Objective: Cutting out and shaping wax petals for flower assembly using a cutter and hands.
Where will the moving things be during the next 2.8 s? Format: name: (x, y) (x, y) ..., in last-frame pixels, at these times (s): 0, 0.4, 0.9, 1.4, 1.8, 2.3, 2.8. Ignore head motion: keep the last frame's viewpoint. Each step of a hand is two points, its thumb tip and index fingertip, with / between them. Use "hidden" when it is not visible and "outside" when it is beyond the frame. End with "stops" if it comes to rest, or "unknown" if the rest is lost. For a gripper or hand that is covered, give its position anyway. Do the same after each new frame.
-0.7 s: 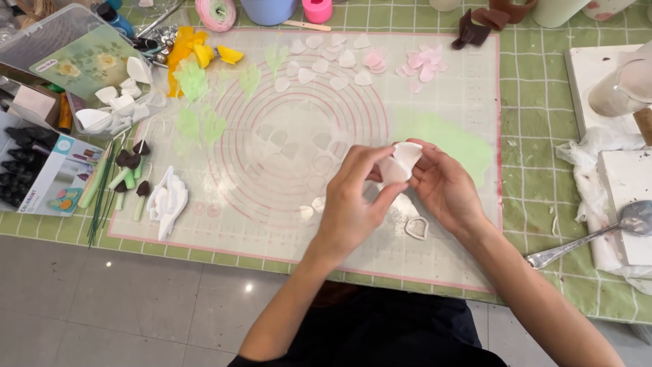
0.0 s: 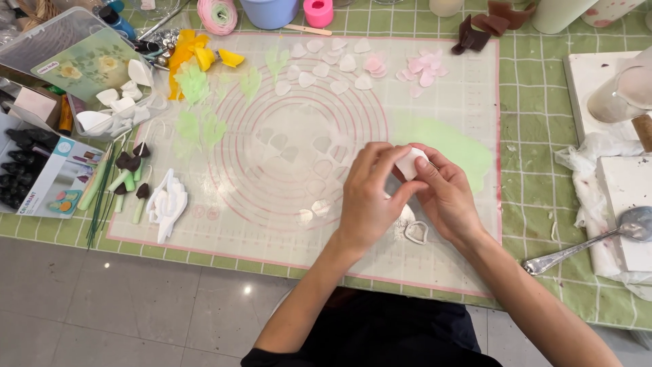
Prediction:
white silicone petal mold half: (410, 163) (411, 165) (414, 168) (406, 161) (397, 168) (378, 219) (382, 219)
white concave silicone petal mold half: (418, 157) (415, 159) (415, 162) (415, 164) (408, 164) (402, 171) (405, 176)
left hand: (423, 183)/(406, 148) (420, 169)/(410, 149) (415, 168)/(413, 159) (407, 154)/(391, 130) (410, 176)/(404, 155) (391, 224)/(383, 210) (385, 182)/(386, 173)
right hand: (424, 158)/(408, 146) (418, 169)/(413, 154) (420, 170)/(416, 158) (431, 159)/(410, 140) (418, 165)/(401, 153) (424, 162)/(396, 155) (426, 170)/(396, 164)

